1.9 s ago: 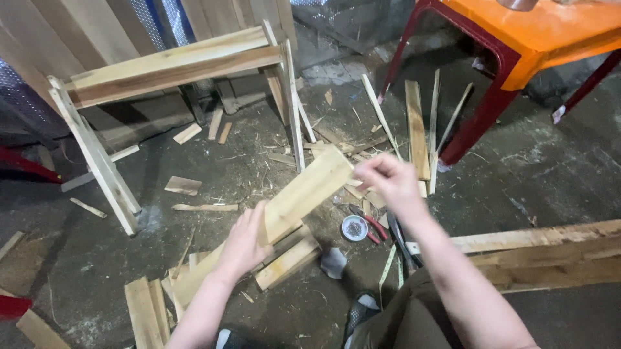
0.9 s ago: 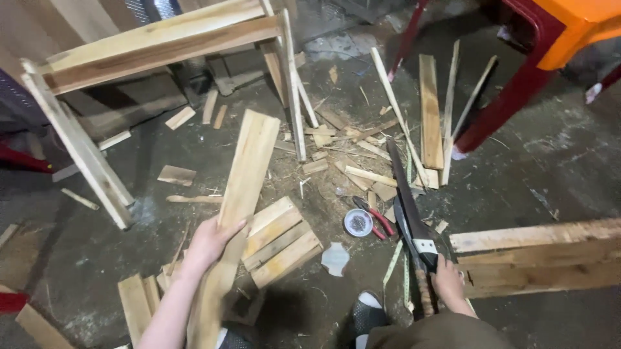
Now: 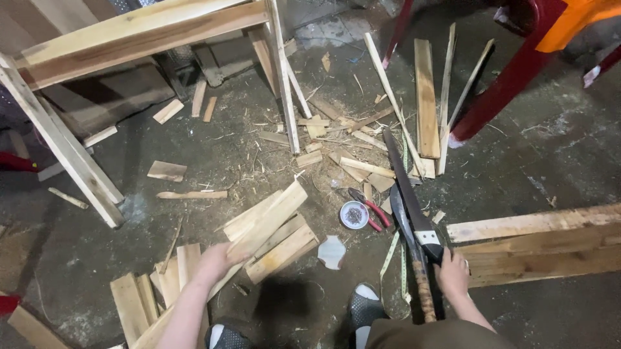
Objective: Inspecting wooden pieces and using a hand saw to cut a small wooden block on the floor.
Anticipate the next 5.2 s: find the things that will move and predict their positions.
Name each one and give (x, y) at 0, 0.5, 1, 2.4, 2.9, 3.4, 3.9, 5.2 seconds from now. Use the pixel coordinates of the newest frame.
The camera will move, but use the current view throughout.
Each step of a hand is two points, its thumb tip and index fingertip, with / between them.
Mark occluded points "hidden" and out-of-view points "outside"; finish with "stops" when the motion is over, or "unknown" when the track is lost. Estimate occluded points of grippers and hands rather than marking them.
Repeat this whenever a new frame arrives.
long pale wooden plank: (231, 258) (133, 157) (87, 206) (13, 291) (24, 304) outside outside outside
machete with wooden handle: (413, 250) (414, 252) (431, 258) outside outside outside (201, 338) outside
left hand: (253, 255)/(236, 245) (178, 180)/(185, 179) (93, 196)/(87, 183) outside outside outside outside outside
right hand: (436, 263)/(447, 249) (414, 280)/(421, 267) (441, 276)/(437, 248) outside/(231, 336) outside/(242, 328) (259, 323)/(251, 304) (276, 309)/(271, 290) (243, 347)/(235, 333)

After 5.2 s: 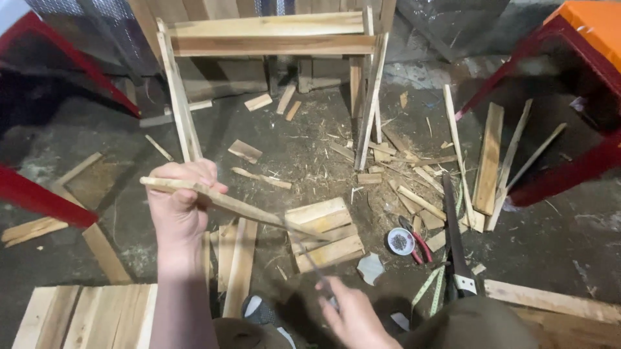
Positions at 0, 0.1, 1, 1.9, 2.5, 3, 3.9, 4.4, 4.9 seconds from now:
long pale wooden plank: (233, 206) (232, 205) (198, 199) (179, 195) (167, 198) (166, 195) (188, 172) (185, 176) (175, 182)
machete with wooden handle: (317, 273) (314, 275) (302, 256) (330, 260) (326, 249) (328, 247) (301, 242) (322, 245) (320, 248)
left hand: (189, 197)/(204, 189) (187, 198)/(204, 190) (109, 194)/(150, 180) (72, 185)/(114, 177) (51, 194)/(98, 198) (52, 192)/(100, 195) (124, 135)/(143, 122) (111, 135)/(128, 129) (93, 145)/(113, 140)
right hand: (323, 303)/(318, 289) (321, 306)/(315, 292) (309, 279)/(304, 265) (339, 292)/(344, 285) (336, 276)/(339, 269) (336, 274)/(340, 266) (312, 275)/(310, 251) (326, 274)/(335, 267) (324, 275)/(322, 265)

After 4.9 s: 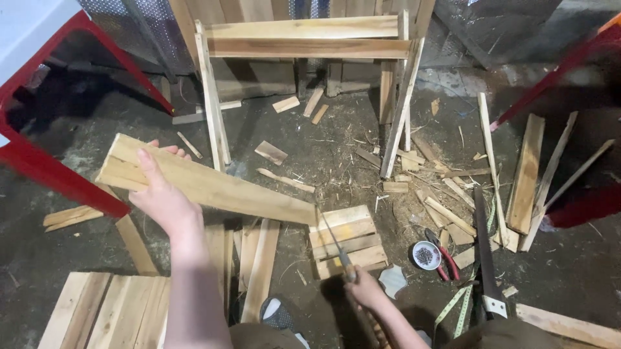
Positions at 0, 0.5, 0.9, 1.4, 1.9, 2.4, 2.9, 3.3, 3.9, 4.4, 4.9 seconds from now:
long pale wooden plank: (212, 188) (211, 187) (208, 190) (207, 189) (206, 188) (209, 192) (207, 190) (208, 191) (203, 199) stops
machete with wooden handle: (343, 258) (336, 258) (341, 258) (339, 259) (345, 257) (345, 258) (341, 259) (339, 260) (330, 258) (343, 260) (343, 260)
left hand: (140, 150)/(156, 145) (140, 150)/(156, 147) (135, 154)/(148, 149) (134, 154)/(148, 150) (138, 150)/(153, 146) (134, 155)/(146, 152) (134, 155)/(147, 151) (136, 155)/(147, 153) (133, 163)/(124, 170) (145, 172)/(133, 171) (145, 174)/(135, 166)

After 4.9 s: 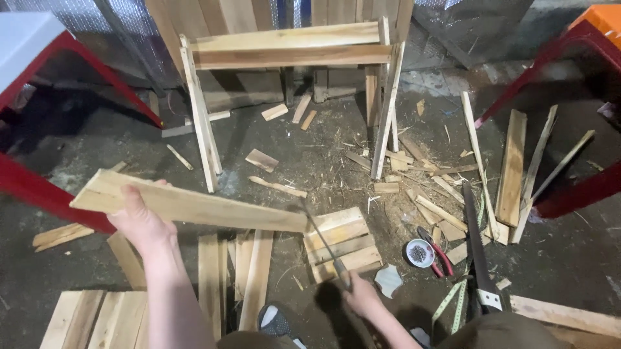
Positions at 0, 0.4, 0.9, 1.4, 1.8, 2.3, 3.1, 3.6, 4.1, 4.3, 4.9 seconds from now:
long pale wooden plank: (194, 208) (224, 182) (225, 195) (192, 211) (190, 209) (189, 212) (195, 200) (194, 200) (195, 194) (192, 199) (189, 201)
left hand: (129, 185)/(120, 179) (198, 161)/(178, 128) (193, 165)/(184, 167) (132, 186)/(137, 193) (128, 185)/(134, 195) (125, 188)/(127, 197) (137, 173)/(110, 203) (139, 173)/(110, 198) (150, 165)/(117, 193) (141, 171)/(112, 197) (141, 172)/(107, 205)
right hand: (346, 294)/(346, 282) (336, 293)/(332, 277) (348, 307)/(348, 293) (348, 303)/(347, 282) (344, 306)/(342, 292) (342, 305)/(339, 286) (346, 295)/(348, 271) (352, 291)/(350, 276) (352, 313)/(353, 280) (362, 306)/(366, 277) (352, 298)/(355, 268)

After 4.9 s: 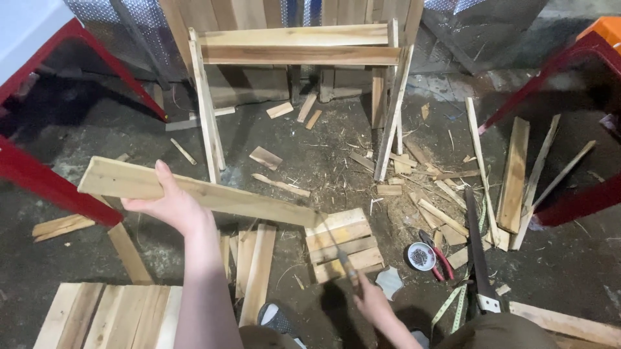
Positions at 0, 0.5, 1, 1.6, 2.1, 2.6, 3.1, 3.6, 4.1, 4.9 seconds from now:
long pale wooden plank: (201, 196) (202, 194) (204, 193) (202, 192) (200, 197) (206, 193) (214, 181) (216, 182) (224, 175) (231, 174)
machete with wooden handle: (343, 256) (342, 253) (344, 258) (333, 260) (340, 263) (332, 259) (327, 258) (329, 255) (335, 253) (343, 258)
left hand: (155, 164)/(119, 197) (163, 162)/(120, 195) (165, 161)/(123, 195) (166, 161)/(122, 187) (159, 165)/(118, 200) (170, 163)/(119, 194) (179, 158)/(170, 168) (184, 158)/(175, 165) (201, 153)/(183, 153) (208, 149)/(206, 179)
right hand: (355, 299)/(358, 269) (355, 297)/(359, 268) (356, 297)/(360, 271) (352, 306)/(353, 273) (351, 298)/(355, 271) (349, 304)/(350, 270) (343, 303)/(345, 269) (346, 297)/(345, 266) (349, 299)/(351, 269) (356, 299)/(355, 273)

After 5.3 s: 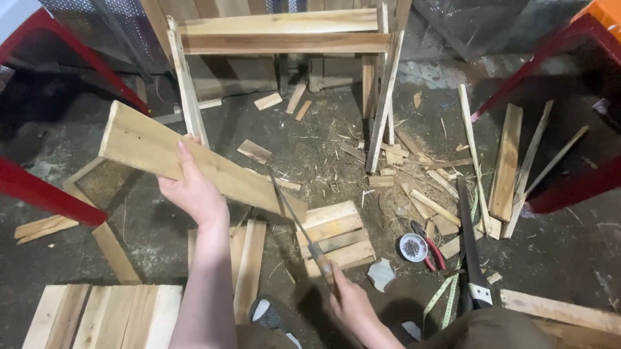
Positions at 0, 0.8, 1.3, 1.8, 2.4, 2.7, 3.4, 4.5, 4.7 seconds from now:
long pale wooden plank: (204, 168) (203, 171) (198, 174) (193, 179) (186, 195) (174, 199) (184, 200) (171, 207) (168, 210)
machete with wooden handle: (314, 249) (333, 251) (335, 257) (318, 255) (341, 259) (308, 263) (321, 259) (333, 257) (332, 257)
left hand: (178, 143)/(175, 147) (179, 144)/(173, 140) (170, 148)/(169, 150) (147, 165)/(162, 175) (167, 157)/(102, 196) (140, 176)/(126, 180) (147, 182)/(140, 184) (128, 187)/(119, 194) (124, 190)/(117, 198)
right hand: (334, 296)/(333, 260) (344, 288)/(345, 260) (347, 290)/(351, 268) (340, 305)/(337, 267) (352, 295)/(357, 271) (328, 316)/(329, 274) (338, 303)/(338, 270) (348, 302)/(348, 268) (349, 301)/(349, 267)

